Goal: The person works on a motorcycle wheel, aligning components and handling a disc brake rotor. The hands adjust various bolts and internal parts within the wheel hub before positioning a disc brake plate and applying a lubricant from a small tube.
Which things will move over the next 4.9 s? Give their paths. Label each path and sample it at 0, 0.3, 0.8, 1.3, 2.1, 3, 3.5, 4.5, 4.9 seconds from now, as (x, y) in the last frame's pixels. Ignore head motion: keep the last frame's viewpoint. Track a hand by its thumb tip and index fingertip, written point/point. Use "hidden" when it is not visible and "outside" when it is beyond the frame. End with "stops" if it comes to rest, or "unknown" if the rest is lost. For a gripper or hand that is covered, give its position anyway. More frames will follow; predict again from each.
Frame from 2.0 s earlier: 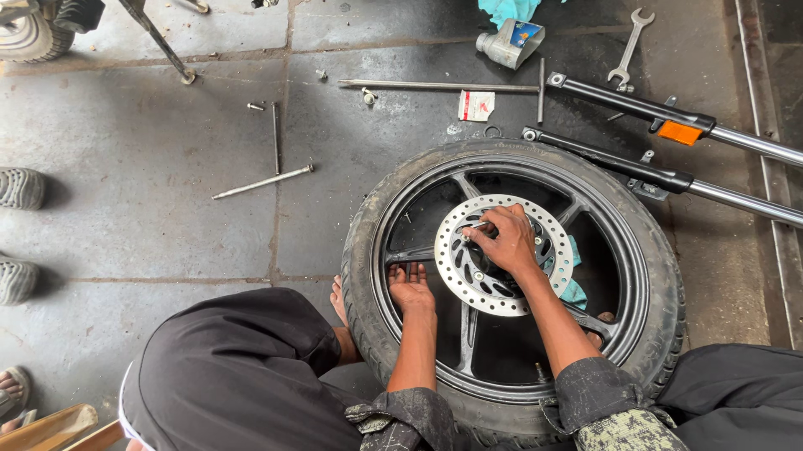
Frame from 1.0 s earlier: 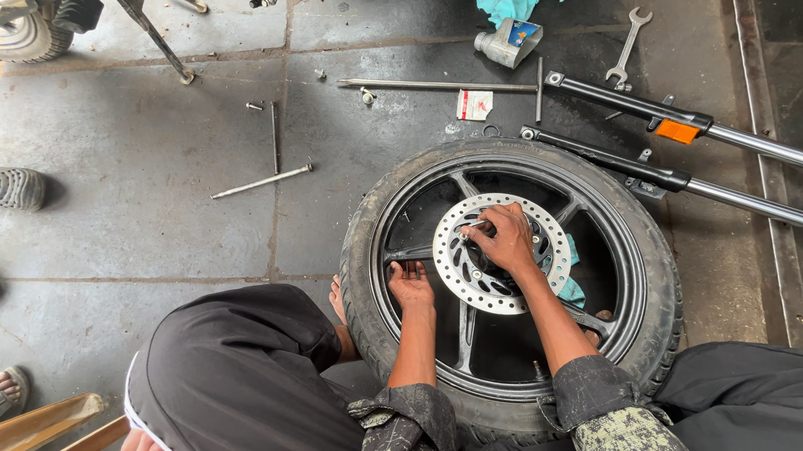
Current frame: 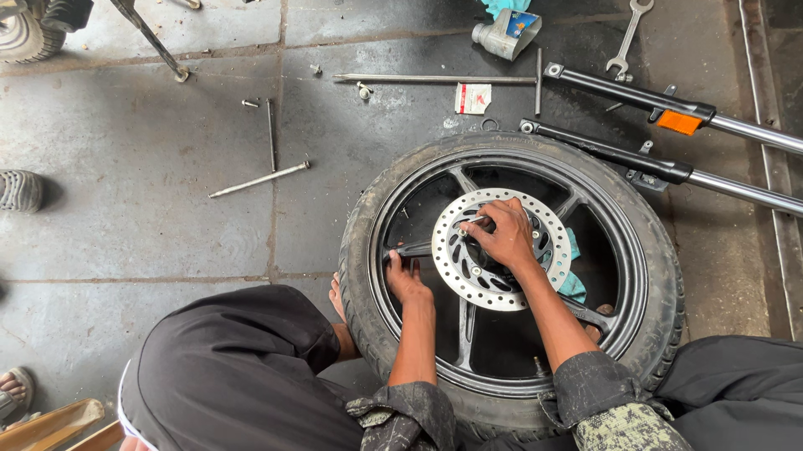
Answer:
left hand: (392, 252)/(396, 249) (391, 249)/(401, 252) (390, 242)/(402, 252) (395, 258)/(403, 254) (395, 257)/(402, 254) (392, 256)/(401, 254) (394, 253)/(404, 250) (396, 253)/(405, 249) (419, 247)/(421, 252)

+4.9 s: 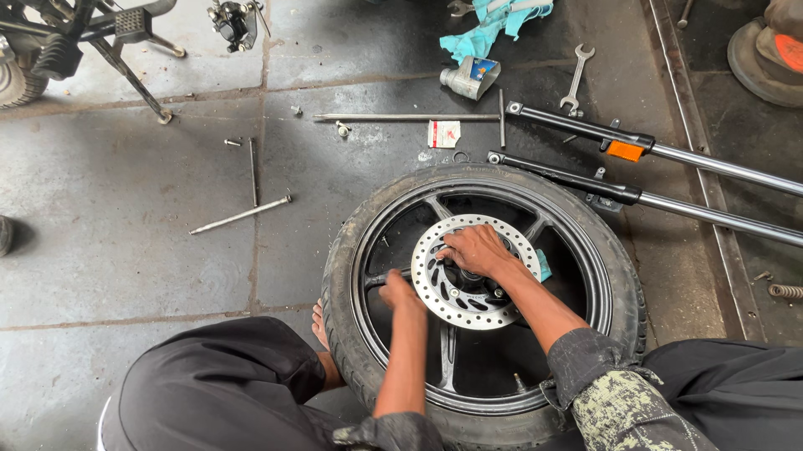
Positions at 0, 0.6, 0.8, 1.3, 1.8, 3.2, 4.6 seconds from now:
small metal Allen key: (445, 253) (443, 249) (445, 239) hidden hidden (450, 286) (457, 290)
left hand: (396, 271)/(398, 276) (422, 258)/(413, 254) (448, 240)/(434, 227) (463, 236)/(461, 225) (461, 236)/(460, 225) (409, 246)/(413, 245) (408, 245)/(414, 242)
right hand: (438, 255)/(455, 249) (439, 253)/(456, 246) (453, 248)/(455, 244) (458, 248)/(463, 249) (462, 251)/(464, 250) (452, 295)/(455, 292) (453, 299)/(467, 290)

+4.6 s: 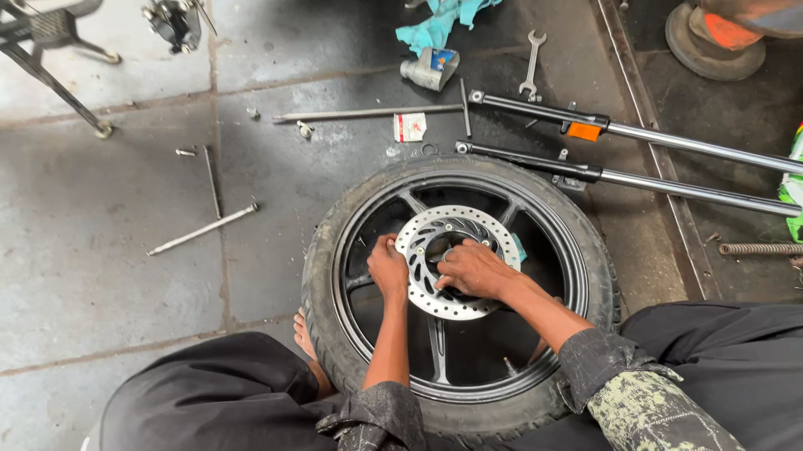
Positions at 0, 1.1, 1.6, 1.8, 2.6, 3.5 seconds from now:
small metal Allen key: (443, 274) (481, 268) stops
left hand: (390, 237)/(395, 233) (416, 239)/(408, 234) stops
right hand: (440, 284)/(453, 274) (484, 277)/(484, 271) (486, 280)/(482, 276) (485, 276)/(483, 275) (482, 281)/(488, 258) (480, 280)/(488, 255)

